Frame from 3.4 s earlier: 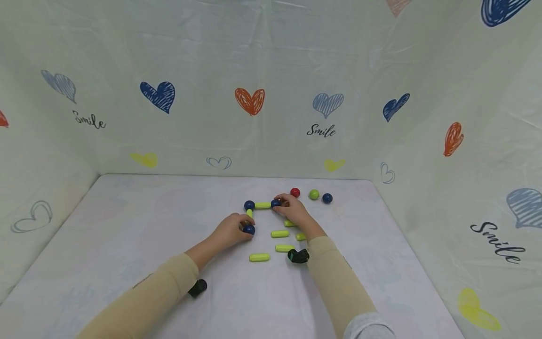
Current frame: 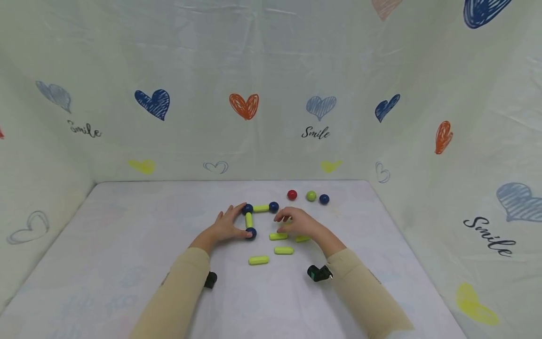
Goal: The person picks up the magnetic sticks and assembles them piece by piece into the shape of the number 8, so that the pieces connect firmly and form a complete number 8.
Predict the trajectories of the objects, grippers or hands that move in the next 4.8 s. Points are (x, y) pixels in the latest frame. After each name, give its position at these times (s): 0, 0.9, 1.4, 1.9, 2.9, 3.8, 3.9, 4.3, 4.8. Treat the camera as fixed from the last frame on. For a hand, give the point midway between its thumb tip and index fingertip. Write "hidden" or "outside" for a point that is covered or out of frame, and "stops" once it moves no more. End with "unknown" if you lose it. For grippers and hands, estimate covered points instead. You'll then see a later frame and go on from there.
lime green magnetic stick: (279, 236) (278, 236) (278, 233) (274, 230) (265, 231) stops
right hand: (273, 228) (275, 240) (274, 238) (270, 234) (261, 234) (258, 236) (258, 236) (258, 236) (270, 222)

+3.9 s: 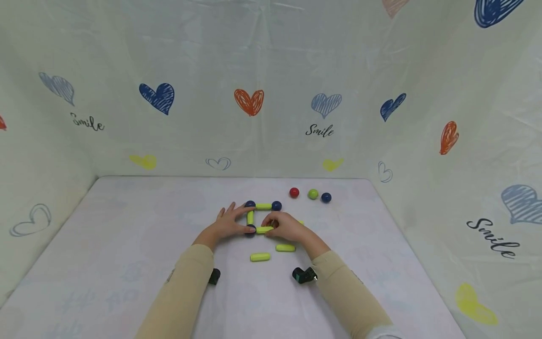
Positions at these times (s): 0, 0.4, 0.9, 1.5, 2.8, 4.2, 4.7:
right hand: (260, 232) (261, 233) (273, 219) (285, 202) (290, 193) stops

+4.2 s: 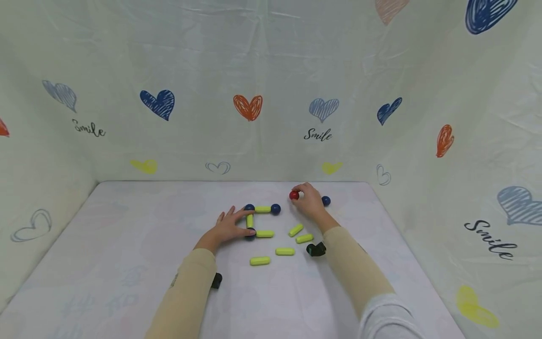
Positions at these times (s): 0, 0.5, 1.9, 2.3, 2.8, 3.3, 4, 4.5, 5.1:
red magnetic ball: (294, 195) (294, 197) (287, 214) (282, 220) (279, 224) (279, 229) stops
right hand: (290, 196) (289, 198) (282, 216) (278, 221) (274, 226) (274, 231) (274, 233) (276, 233) (286, 229)

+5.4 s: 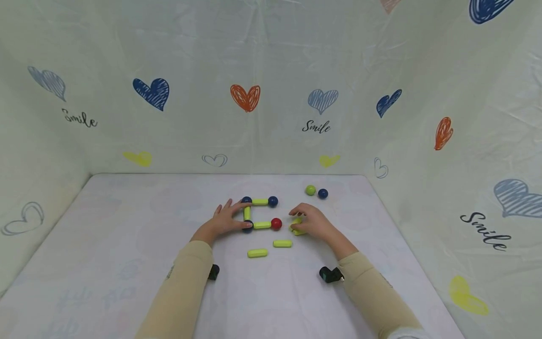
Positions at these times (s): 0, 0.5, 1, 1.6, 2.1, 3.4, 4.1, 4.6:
lime green magnetic stick: (296, 223) (295, 223) (295, 224) (294, 218) (289, 211) (277, 207) stops
right hand: (288, 223) (290, 227) (288, 229) (288, 223) (281, 214) (272, 203) stops

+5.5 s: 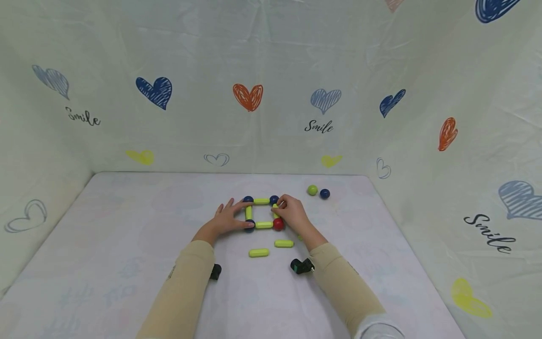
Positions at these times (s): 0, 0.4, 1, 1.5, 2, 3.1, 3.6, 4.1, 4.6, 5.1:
lime green magnetic stick: (259, 252) (259, 252) (259, 252) (259, 252) (259, 252) (258, 252) (257, 250) (255, 244) stops
right hand: (272, 209) (273, 209) (270, 216) (264, 228) (258, 240) (251, 256) (250, 254) (248, 247) (248, 242) (246, 240)

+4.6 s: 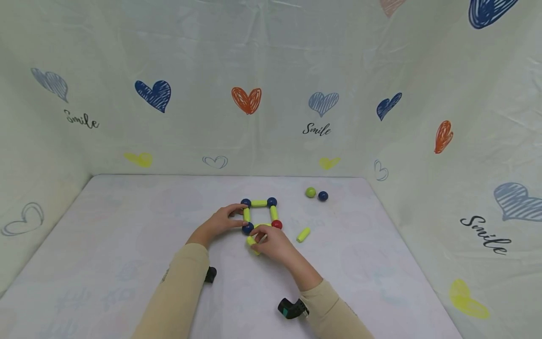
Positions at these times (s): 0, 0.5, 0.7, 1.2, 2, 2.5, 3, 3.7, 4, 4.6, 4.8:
right hand: (246, 244) (245, 242) (245, 241) (244, 240) (246, 238) (258, 229) (268, 220) (291, 208) (299, 205) (311, 195) (311, 193)

